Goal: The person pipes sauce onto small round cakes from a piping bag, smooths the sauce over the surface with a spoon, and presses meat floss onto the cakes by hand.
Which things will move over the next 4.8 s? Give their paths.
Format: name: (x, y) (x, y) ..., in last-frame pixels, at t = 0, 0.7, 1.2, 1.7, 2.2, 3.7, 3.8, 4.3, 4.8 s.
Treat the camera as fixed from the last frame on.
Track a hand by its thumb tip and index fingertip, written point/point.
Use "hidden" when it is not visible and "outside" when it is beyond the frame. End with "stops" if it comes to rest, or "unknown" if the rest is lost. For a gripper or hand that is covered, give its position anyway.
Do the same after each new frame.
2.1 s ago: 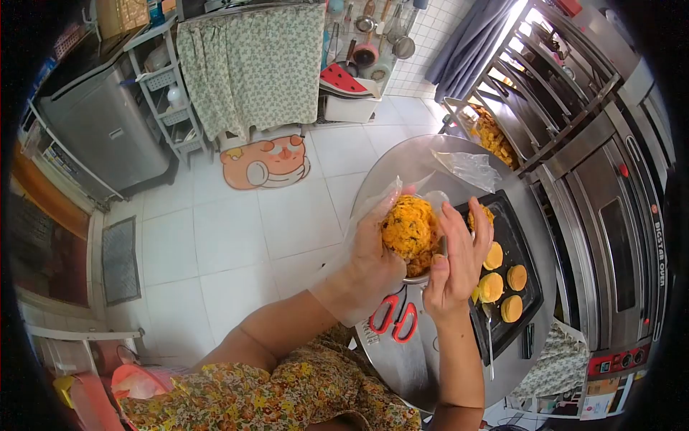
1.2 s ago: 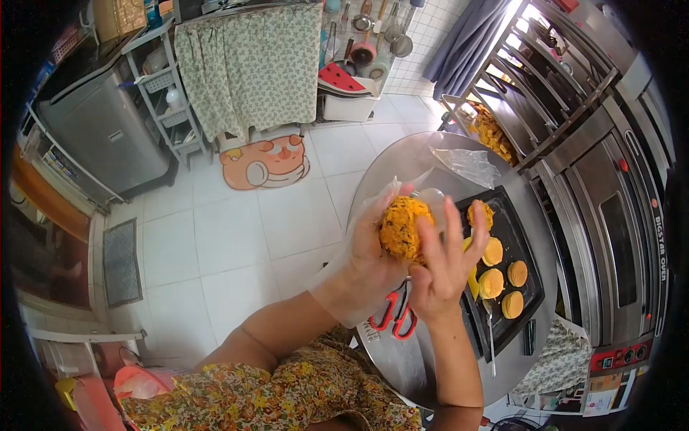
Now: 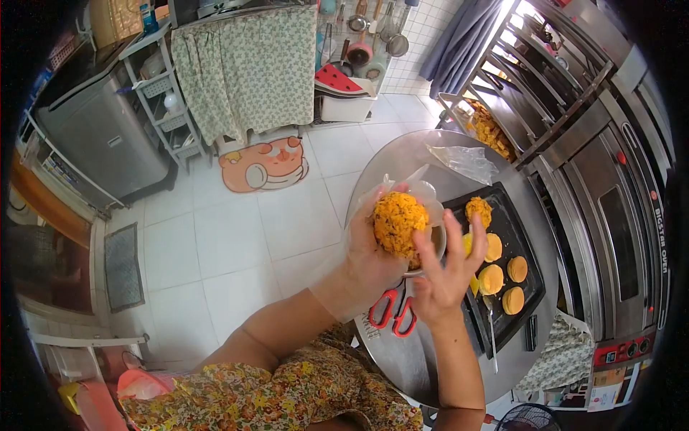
floss-coated round cake: (401, 222) (402, 229) (403, 229) (403, 229) (402, 222) (412, 218) (414, 219) (413, 222) (463, 215)
left hand: (418, 233)/(395, 185) (421, 248)/(398, 196) (416, 242)/(394, 194) (409, 236)/(392, 197) (413, 228)/(385, 177) (404, 216)/(409, 191) (416, 222)/(407, 194) (399, 232)/(411, 200) (395, 200)/(400, 186)
right hand: (415, 277)/(420, 230) (421, 241)/(421, 211) (423, 238)/(427, 224) (445, 235)/(436, 208) (426, 255)/(425, 227) (406, 241)/(440, 197) (407, 243)/(441, 193) (401, 247)/(429, 190) (475, 215)/(474, 185)

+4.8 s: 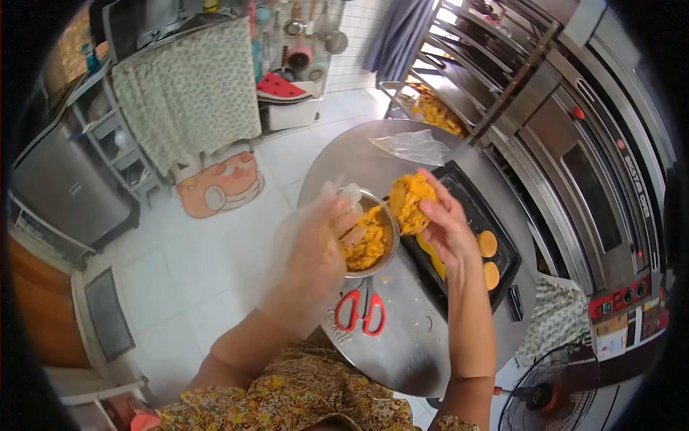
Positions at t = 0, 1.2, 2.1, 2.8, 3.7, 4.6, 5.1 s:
floss-coated round cake: (411, 203) (430, 191) stops
small round yellow cake: (458, 261) (458, 261) (462, 260) (446, 213) (346, 214) (351, 228) (350, 231)
piping bag of yellow sauce: (433, 256) (433, 256) (433, 256) (433, 256) (458, 220) (394, 201) (438, 194)
left hand: (330, 203)/(338, 187) (353, 201)/(348, 168) (356, 184)/(361, 160) (390, 197)/(416, 191) (333, 194)/(361, 183) (334, 211)/(362, 204) (333, 211)/(362, 201)
right hand: (420, 202)/(418, 170) (462, 223)/(468, 202) (456, 271)/(472, 242) (434, 232)/(459, 181) (499, 200)/(489, 201) (460, 110)/(440, 137) (474, 155)/(459, 154)

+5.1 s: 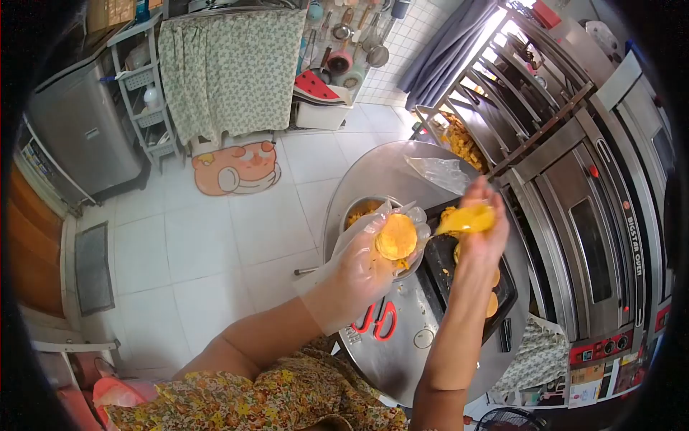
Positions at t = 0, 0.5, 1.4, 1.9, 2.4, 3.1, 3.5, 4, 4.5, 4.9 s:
small round yellow cake: (395, 236) (401, 239) (397, 240) (404, 243) (403, 242) (400, 235) (404, 240) (402, 236) (383, 211) (387, 211)
piping bag of yellow sauce: (468, 220) (467, 221) (467, 222) (464, 225) (469, 213) (469, 226) (466, 227) (467, 232) (447, 266) (447, 263)
left hand: (383, 214)/(409, 211) (390, 219)/(413, 220) (387, 222)/(410, 221) (398, 226)/(421, 229) (406, 250)/(395, 215) (387, 222)/(414, 219) (395, 222)/(419, 230) (414, 242)/(409, 219) (409, 236)/(411, 210) (401, 206)/(406, 202)
right hand: (503, 192)/(490, 188) (533, 173)/(503, 181) (494, 195)/(488, 196) (526, 197)/(492, 194) (523, 174)/(490, 177) (505, 190)/(480, 191) (526, 191)/(489, 194) (493, 202)/(476, 198) (449, 260)/(456, 265) (467, 330)/(469, 334)

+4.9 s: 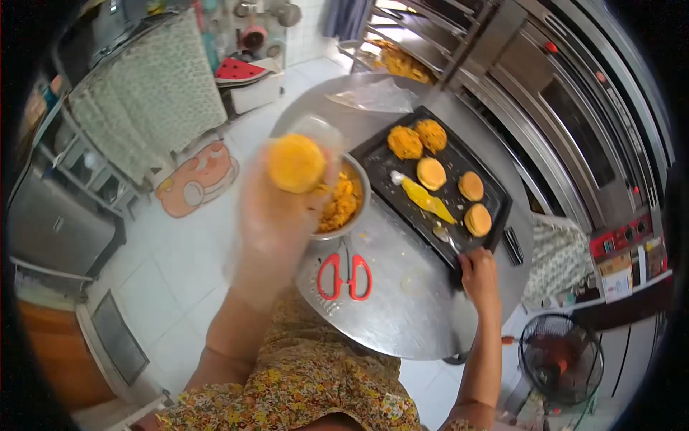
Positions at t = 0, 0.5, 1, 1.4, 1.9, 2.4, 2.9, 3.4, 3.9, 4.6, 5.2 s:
small round yellow cake: (296, 163) (318, 180) (323, 185) (317, 178) (300, 179) (301, 179) (287, 181) (312, 181) (305, 179) (290, 177) (289, 178)
metal spoon: (452, 246) (382, 198) (368, 169) (354, 193) (351, 203) (332, 192) (324, 191) (346, 165) (353, 182) (345, 203) (348, 205)
left hand: (295, 153)/(306, 144) (319, 180)/(323, 153) (319, 196)/(310, 168) (318, 186)/(318, 159) (317, 189)/(303, 158) (270, 170)/(297, 148) (261, 171)/(290, 150) (289, 174)/(316, 161) (332, 212)/(312, 184) (319, 199)/(292, 156) (324, 201)/(305, 163)
right hand: (463, 256)/(467, 260) (407, 225)/(388, 203) (408, 195)/(371, 162) (393, 227)/(360, 192) (392, 237)/(356, 201) (367, 216)/(335, 192) (365, 219)/(328, 194) (388, 194)/(350, 169) (391, 212)/(356, 181) (384, 236)/(349, 205) (389, 239)/(354, 204)

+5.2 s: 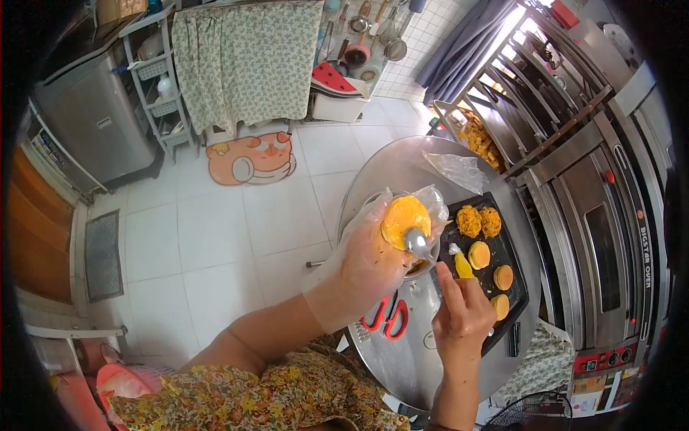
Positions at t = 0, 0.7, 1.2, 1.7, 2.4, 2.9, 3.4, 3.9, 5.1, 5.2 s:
metal spoon: (435, 262) (452, 251) (462, 250) (449, 260) (444, 241) (439, 267) (459, 261) (442, 263) (426, 271) (419, 269)
left hand: (427, 253)/(423, 216) (418, 251)/(417, 219) (419, 248)/(420, 224) (411, 239)/(415, 212) (413, 235)/(418, 208) (396, 233)/(395, 205) (408, 248)/(406, 212) (403, 236)/(411, 210) (388, 206)/(409, 200) (391, 210)/(414, 201)
right hand: (451, 299)/(445, 264) (466, 289)/(459, 256) (471, 289)/(469, 253) (459, 297)/(456, 262) (459, 274)/(450, 244) (456, 299)/(446, 271) (468, 298)/(465, 263) (455, 301)/(451, 268) (440, 299)/(433, 270) (435, 301)/(427, 269)

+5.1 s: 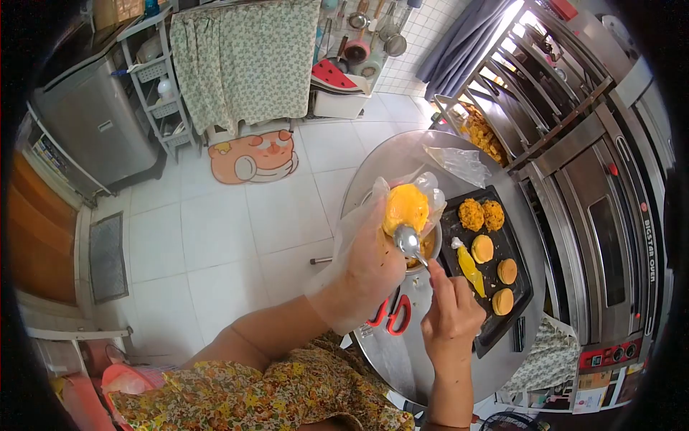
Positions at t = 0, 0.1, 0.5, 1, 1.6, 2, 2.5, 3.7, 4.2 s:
small round yellow cake: (406, 210) (408, 213) (413, 226) (417, 228) (411, 220) (406, 215) (384, 188) (405, 205) (399, 201)
metal spoon: (426, 264) (420, 262) (460, 245) (468, 243) (464, 245) (436, 257) (485, 328) hidden hidden
left hand: (387, 199)/(409, 193) (389, 203)/(413, 193) (405, 221)/(424, 205) (403, 212)/(428, 209) (420, 228)/(424, 204) (420, 224)/(423, 201) (367, 175)/(396, 165) (390, 177)/(418, 178) (380, 179)/(412, 182)
right hand: (441, 293)/(433, 263) (437, 295)/(427, 262) (474, 286)/(472, 246) (478, 285)/(475, 243) (470, 290)/(473, 250) (438, 295)/(446, 259) (485, 339)/(486, 334) (424, 194)/(417, 184) (419, 208)/(419, 204)

